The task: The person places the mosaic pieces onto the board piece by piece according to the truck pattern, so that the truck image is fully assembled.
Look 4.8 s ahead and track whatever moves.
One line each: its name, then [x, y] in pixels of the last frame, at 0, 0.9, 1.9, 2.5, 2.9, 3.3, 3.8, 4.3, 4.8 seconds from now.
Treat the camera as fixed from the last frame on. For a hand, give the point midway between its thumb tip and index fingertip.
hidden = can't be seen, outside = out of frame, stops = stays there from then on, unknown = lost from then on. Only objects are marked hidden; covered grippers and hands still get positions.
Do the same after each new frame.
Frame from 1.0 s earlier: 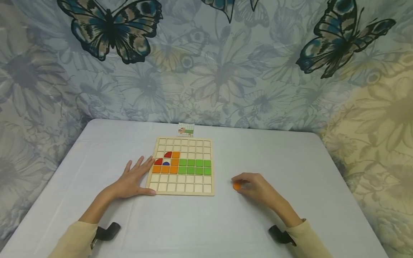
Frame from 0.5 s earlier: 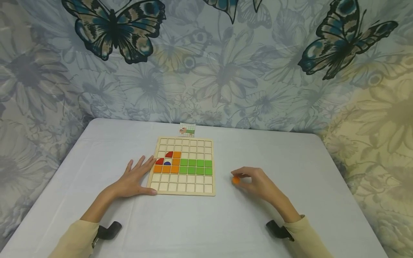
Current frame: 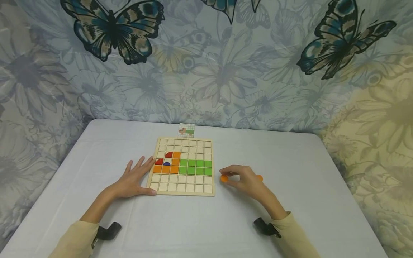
orange round mosaic piece: [224, 178] [201, 176] [180, 176] [168, 177] [166, 178] stops
right hand: [228, 180] [203, 177] [181, 176] [170, 176] [167, 178] [165, 177] [170, 178] [192, 171] [217, 168]

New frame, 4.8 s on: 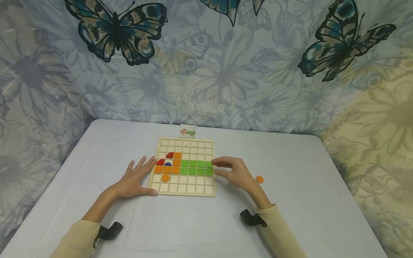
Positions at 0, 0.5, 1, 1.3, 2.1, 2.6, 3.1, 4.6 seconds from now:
orange round mosaic piece: [259, 179] [259, 179] [259, 179] [259, 179] [260, 180] [259, 179] [250, 177] [203, 177]
right hand: [219, 169] [240, 169] [258, 172] [262, 176] [263, 179] [262, 178] [252, 176] [205, 178]

